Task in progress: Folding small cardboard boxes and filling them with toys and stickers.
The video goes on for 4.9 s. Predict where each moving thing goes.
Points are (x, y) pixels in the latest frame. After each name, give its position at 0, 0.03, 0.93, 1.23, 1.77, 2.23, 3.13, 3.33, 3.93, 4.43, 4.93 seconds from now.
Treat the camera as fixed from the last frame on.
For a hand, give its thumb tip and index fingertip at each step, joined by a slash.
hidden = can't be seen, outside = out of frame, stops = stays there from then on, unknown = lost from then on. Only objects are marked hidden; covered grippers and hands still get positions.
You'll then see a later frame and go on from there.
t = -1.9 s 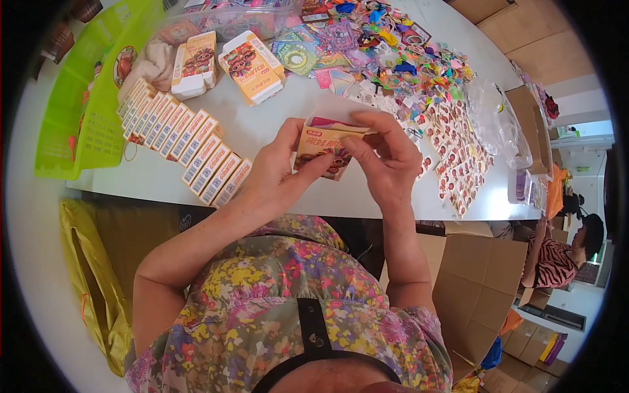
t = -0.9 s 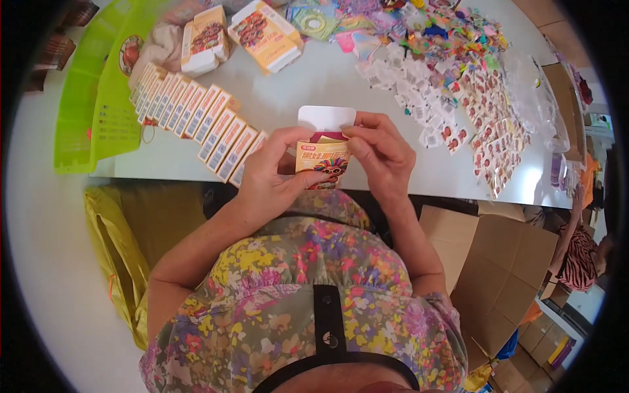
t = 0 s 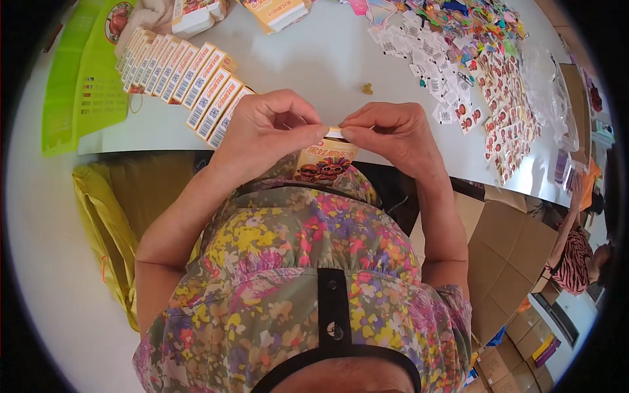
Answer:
yellow printed cardboard box: (325, 157) (325, 157) (319, 169) (329, 162) (341, 124) (275, 112) (269, 122) stops
yellow printed cardboard box: (275, 10) (275, 10) (275, 10) (275, 10) (275, 10) (275, 10) (275, 10) outside outside outside outside
left hand: (319, 132)/(314, 124) (319, 132)/(314, 125) (320, 170)/(302, 129) (324, 164)/(317, 145) (282, 165)/(271, 144) (266, 140)/(274, 122) (227, 52)/(219, 38) (223, 43)/(217, 30) (219, 34)/(215, 25) (210, 25)/(207, 18) (216, 23)/(208, 9)
right hand: (350, 134)/(346, 129) (349, 135)/(345, 129) (331, 156)/(323, 139) (341, 155)/(326, 142) (358, 135)/(357, 110) (307, 90)/(301, 66) outside outside outside outside outside

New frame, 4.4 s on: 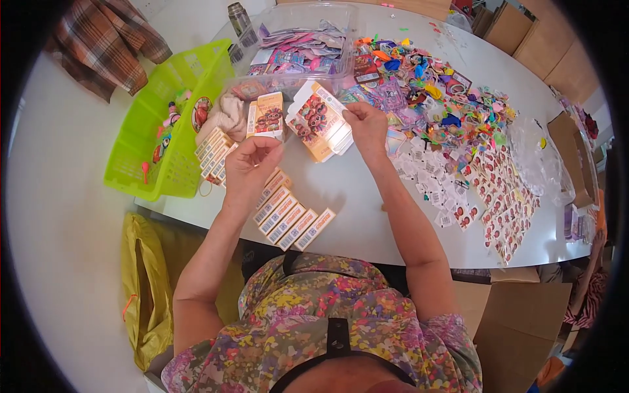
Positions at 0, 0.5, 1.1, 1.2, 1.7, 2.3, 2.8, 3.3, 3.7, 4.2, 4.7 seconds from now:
yellow printed cardboard box: (319, 116) (327, 116) (338, 182) (332, 193) (325, 225) (368, 214) (367, 259) (363, 274) (358, 277) (361, 275) (364, 233)
left hand: (281, 151)/(279, 146) (287, 153)/(281, 140) (355, 223)/(352, 165) (350, 225)/(359, 173) (329, 247)/(366, 193) (385, 240)/(385, 212) (367, 263)/(363, 218) (368, 261)/(369, 244) (364, 255)/(363, 242) (355, 262)/(358, 257) (378, 241)/(372, 187)
right hand: (346, 113)/(348, 107) (354, 129)/(356, 127) (348, 190)/(350, 157) (357, 185)/(365, 151) (349, 213)/(352, 197) (400, 219)/(401, 205) (398, 251)/(411, 226) (398, 247)/(393, 245) (383, 258)/(380, 250) (381, 272)/(378, 265) (396, 228)/(389, 219)

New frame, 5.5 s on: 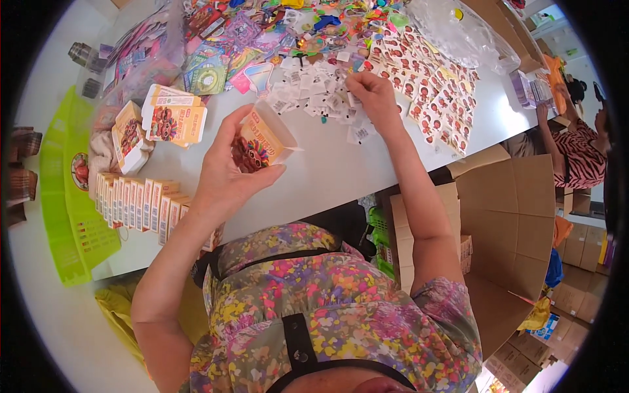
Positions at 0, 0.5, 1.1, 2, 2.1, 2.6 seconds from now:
yellow printed cardboard box: (261, 142) (301, 132) (287, 133) (275, 119) (282, 124) (369, 117)
small white packet: (353, 96) (319, 96) (297, 105) hidden hidden hidden
cartoon sticker sheet: (391, 118) (391, 118) (391, 118) (416, 111) (400, 105) (378, 88)
left hand: (283, 166)/(258, 111) (310, 158)/(284, 115) (294, 150)/(280, 109) (295, 140)/(275, 98) (301, 147)/(286, 103) (366, 150)/(378, 98)
right hand: (349, 81)/(347, 81) (328, 87)/(328, 82) (311, 112)/(304, 104) (399, 125)/(401, 123) (407, 116)/(405, 117) (400, 102)/(394, 101)

